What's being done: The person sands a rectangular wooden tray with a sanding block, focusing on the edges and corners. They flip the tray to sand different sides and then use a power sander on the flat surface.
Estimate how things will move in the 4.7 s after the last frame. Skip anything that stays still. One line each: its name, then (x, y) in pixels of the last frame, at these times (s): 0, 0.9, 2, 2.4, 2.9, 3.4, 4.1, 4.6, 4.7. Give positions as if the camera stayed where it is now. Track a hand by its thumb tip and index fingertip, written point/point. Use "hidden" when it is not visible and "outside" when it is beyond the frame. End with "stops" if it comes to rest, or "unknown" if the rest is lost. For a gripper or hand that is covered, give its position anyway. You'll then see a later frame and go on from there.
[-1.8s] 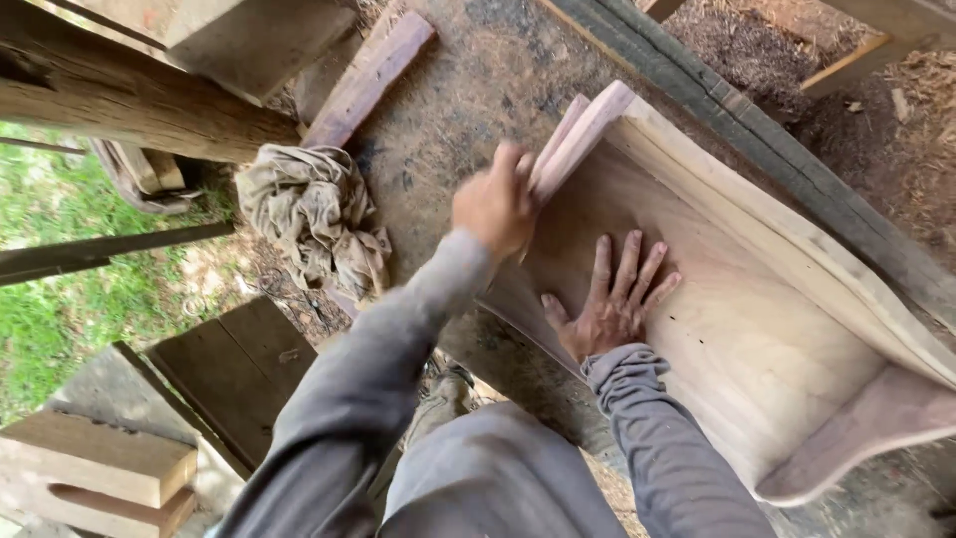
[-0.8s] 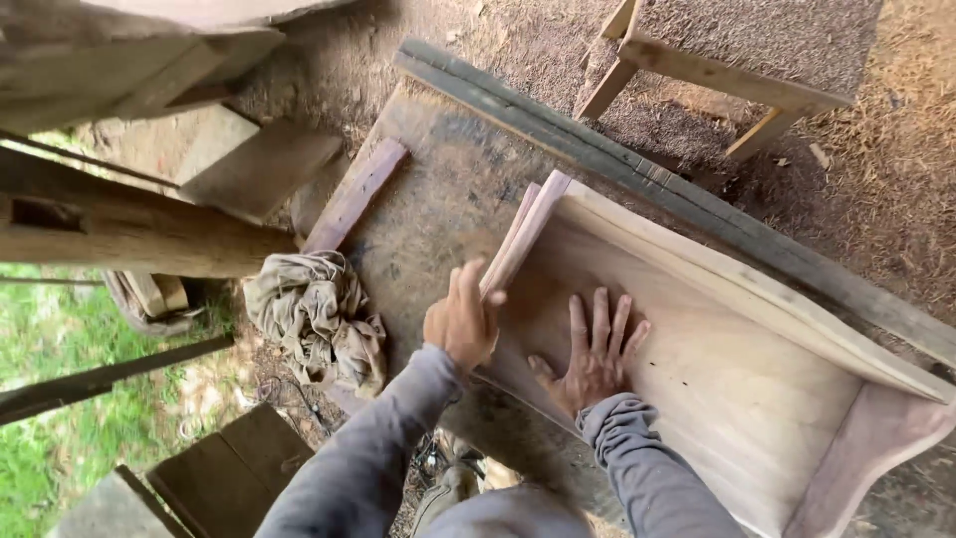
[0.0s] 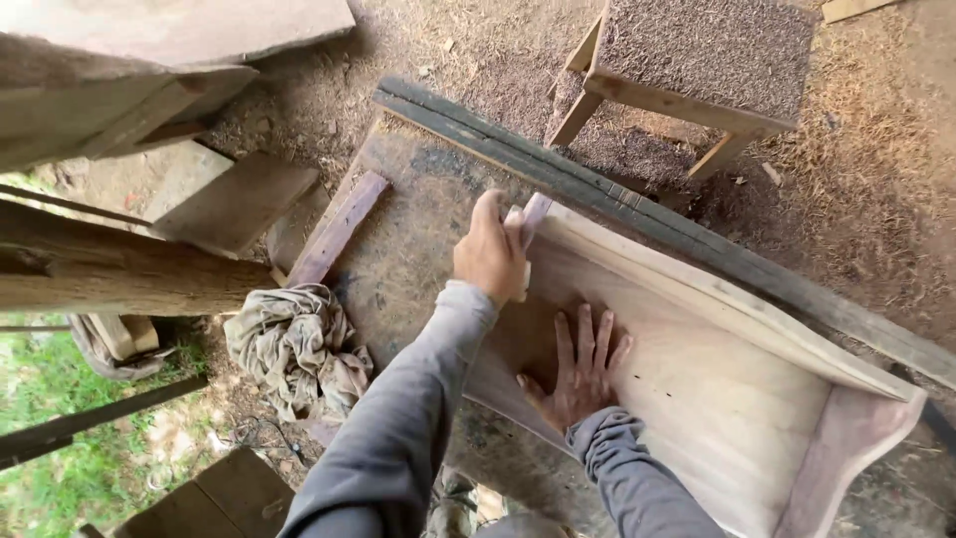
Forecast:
rectangular wooden tray: (687, 377) (677, 365) (630, 409) (625, 366) (602, 406) (644, 415) (654, 416) (633, 396) (632, 396)
small white sanding pad: (523, 279) (469, 356) (447, 427) (466, 409) (480, 429) (494, 411) (515, 425) (462, 334) (474, 330)
left hand: (523, 217)/(506, 185) (459, 293)/(450, 275) (431, 420)/(426, 415) (453, 404)/(445, 406) (495, 425)/(485, 423) (495, 400)/(488, 405) (492, 449)/(512, 418) (453, 354)/(451, 337) (475, 367)/(468, 337)
right hand: (523, 377)/(563, 315) (522, 379)/(570, 320) (763, 532)/outside (728, 513)/(776, 517) outside outside (605, 457)/(637, 415) (594, 445)/(629, 392) (594, 443)/(628, 389)

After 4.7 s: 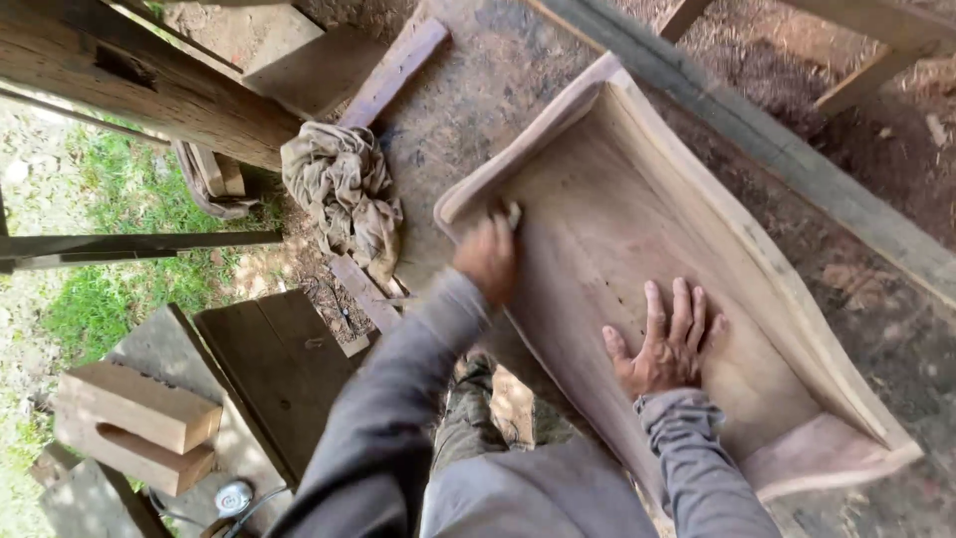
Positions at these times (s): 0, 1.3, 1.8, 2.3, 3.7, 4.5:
rectangular wooden tray: (654, 288) (649, 286) (641, 288) (679, 271) (655, 307) (639, 293)
small white sanding pad: (511, 215) hidden (610, 178) (670, 239) (715, 354) hidden
left hand: (507, 251)/(505, 222) (553, 178)/(550, 170) (614, 231)/(619, 209) (657, 273)/(671, 234) (700, 361)/(721, 337) (670, 438)/(691, 407)
right hand: (607, 329)/(652, 282) (657, 350)/(696, 314) (835, 399)/(860, 395) (902, 432)/(882, 401) (877, 445)/(868, 426) (879, 446)/(868, 422)

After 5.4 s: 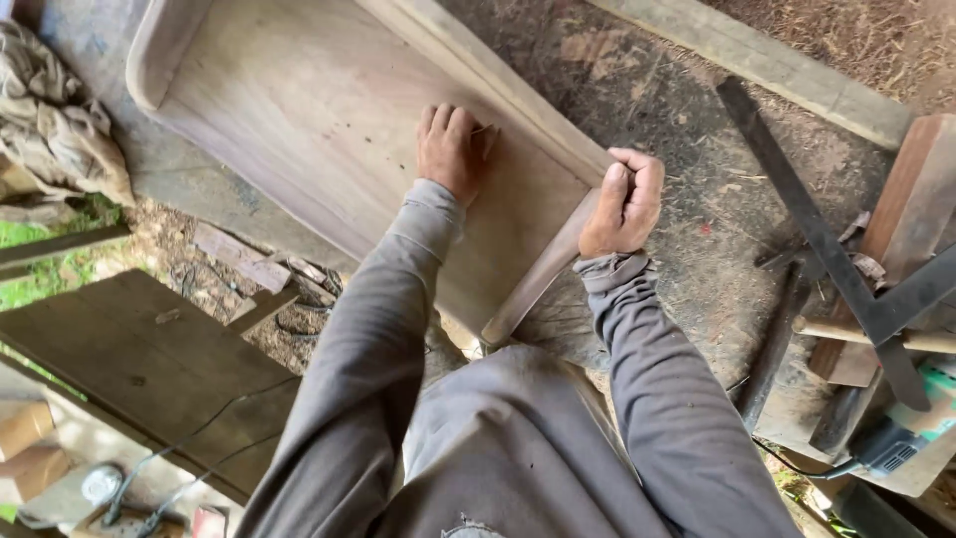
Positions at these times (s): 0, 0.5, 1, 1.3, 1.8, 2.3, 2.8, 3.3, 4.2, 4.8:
rectangular wooden tray: (373, 127) (410, 173) (398, 169) (402, 155) (418, 160) (428, 164) (430, 157) (430, 146) (453, 119) (469, 166)
left hand: (509, 184)/(508, 154) (543, 209)/(541, 198) (452, 222)/(460, 206) (469, 268)/(477, 252) (405, 254)/(407, 238) (415, 257)/(415, 247) (459, 310)/(458, 305) (359, 240)/(351, 252) unknown
right hand: (619, 166)/(614, 152) (593, 159)/(589, 149) (574, 149)/(573, 141) (575, 146)/(575, 137) (586, 142)/(588, 136) (589, 148)/(593, 141) (592, 139)/(596, 134) (585, 134)/(588, 133) (593, 130)/(614, 131) (613, 158)/(629, 160)

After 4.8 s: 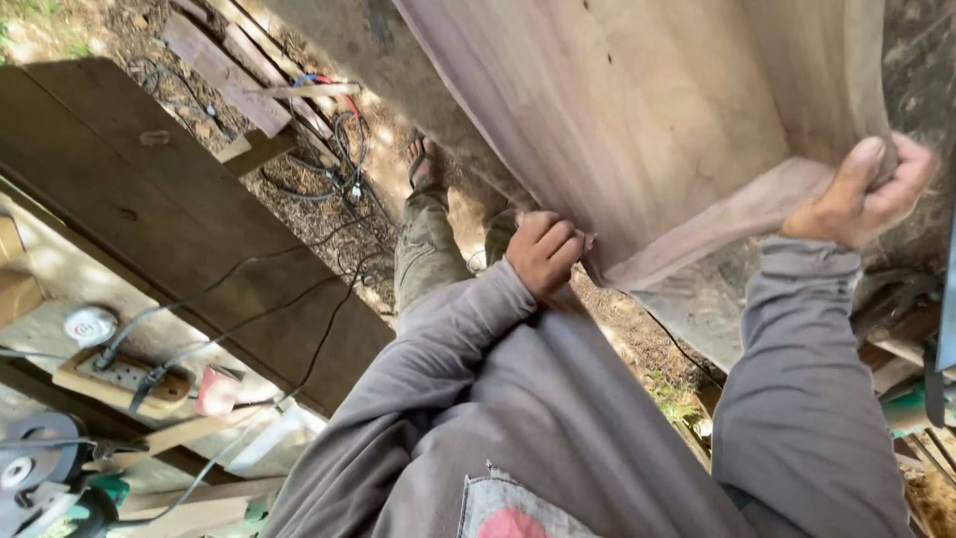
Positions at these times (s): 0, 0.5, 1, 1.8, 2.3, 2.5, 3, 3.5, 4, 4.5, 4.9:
rectangular wooden tray: (657, 82) (660, 146) (643, 133) (622, 148) (614, 97) (603, 59) (590, 45) (598, 26) (571, 31) (561, 41) (585, 78)
small white sanding pad: hidden hidden (557, 294) (571, 306) (538, 287) (498, 251) outside outside (399, 130) (444, 205) (470, 234)
left hand: (572, 236)/(567, 238) (560, 255)/(568, 255) (567, 294)/(561, 289) (576, 295)/(567, 300) (546, 288)/(540, 283) (503, 252)/(495, 247) outside outside (405, 124)/(394, 130) (446, 200)/(440, 201) (485, 233)/(478, 236)
right hand: (876, 148)/(872, 155) (868, 157)/(865, 160) (849, 162)/(844, 163) (841, 161)/(836, 165) (786, 171)/(809, 165) (785, 151)/(810, 146) (774, 136)/(794, 136) (787, 157)/(805, 150) (760, 167)/(790, 161) (758, 178)/(787, 167) (581, 321)/(590, 273)

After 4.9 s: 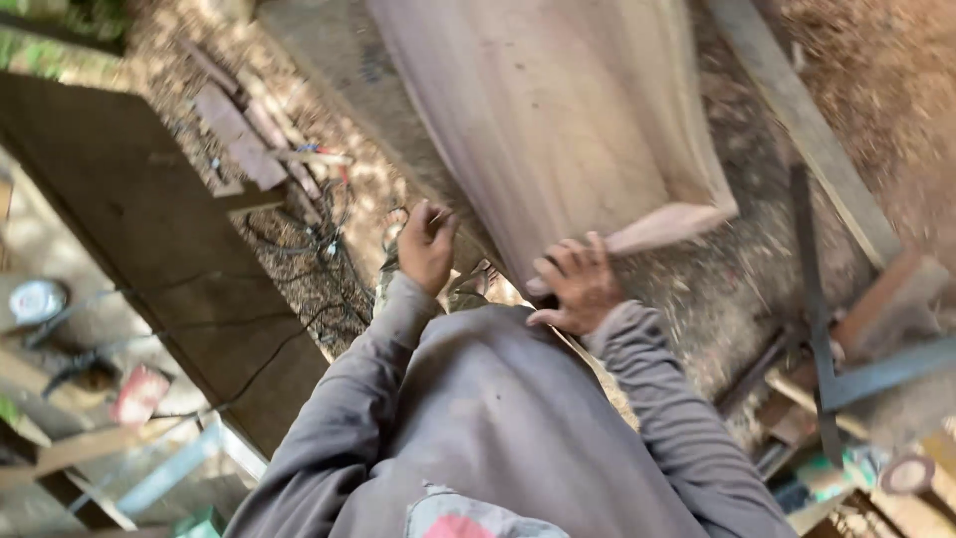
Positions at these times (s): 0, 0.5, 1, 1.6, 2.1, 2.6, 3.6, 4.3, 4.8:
rectangular wooden tray: (553, 97) (533, 113) (593, 147) (609, 88) (623, 83) outside (592, 54) stops
small white sanding pad: (439, 218) (424, 250) (453, 266) (463, 164) outside outside outside outside outside
left hand: (453, 219)/(446, 222) (438, 244)/(437, 243) (466, 271)/(469, 269) (479, 160)/(478, 163) outside outside outside unknown
right hand: (535, 314)/(546, 264) (548, 299)/(550, 293) (642, 341)/(639, 307) (613, 355)/(693, 324) (601, 305)/(656, 327) (647, 308)/(645, 290) (582, 310)/(565, 301) (647, 449)/(677, 411) outside

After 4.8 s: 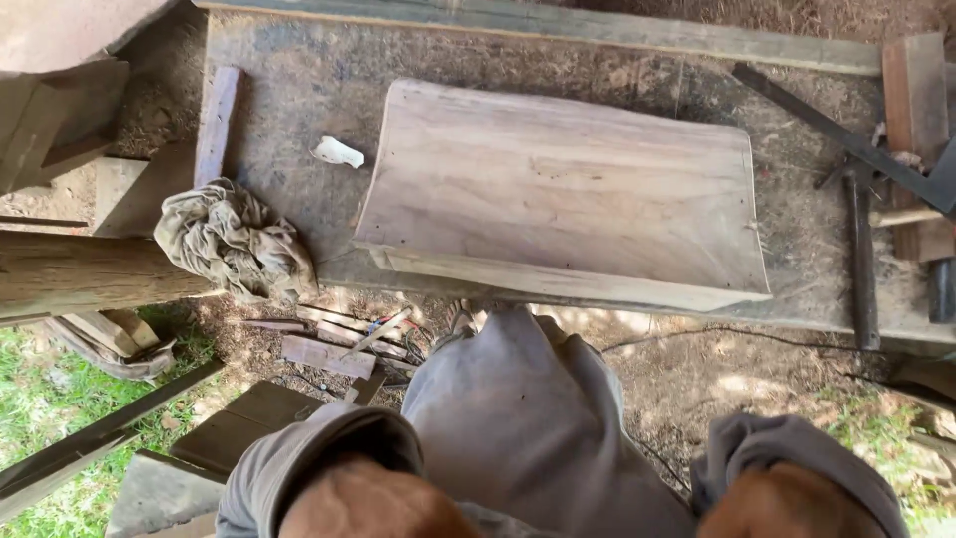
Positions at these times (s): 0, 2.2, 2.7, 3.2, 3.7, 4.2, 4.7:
green angle grinder with sanding disc: hidden hidden hidden outside (599, 215) (540, 164) (575, 138)
left hand: outside/(390, 537) outside outside outside (690, 231)/(678, 224) (650, 136)/(625, 141) (701, 116)/(668, 120)

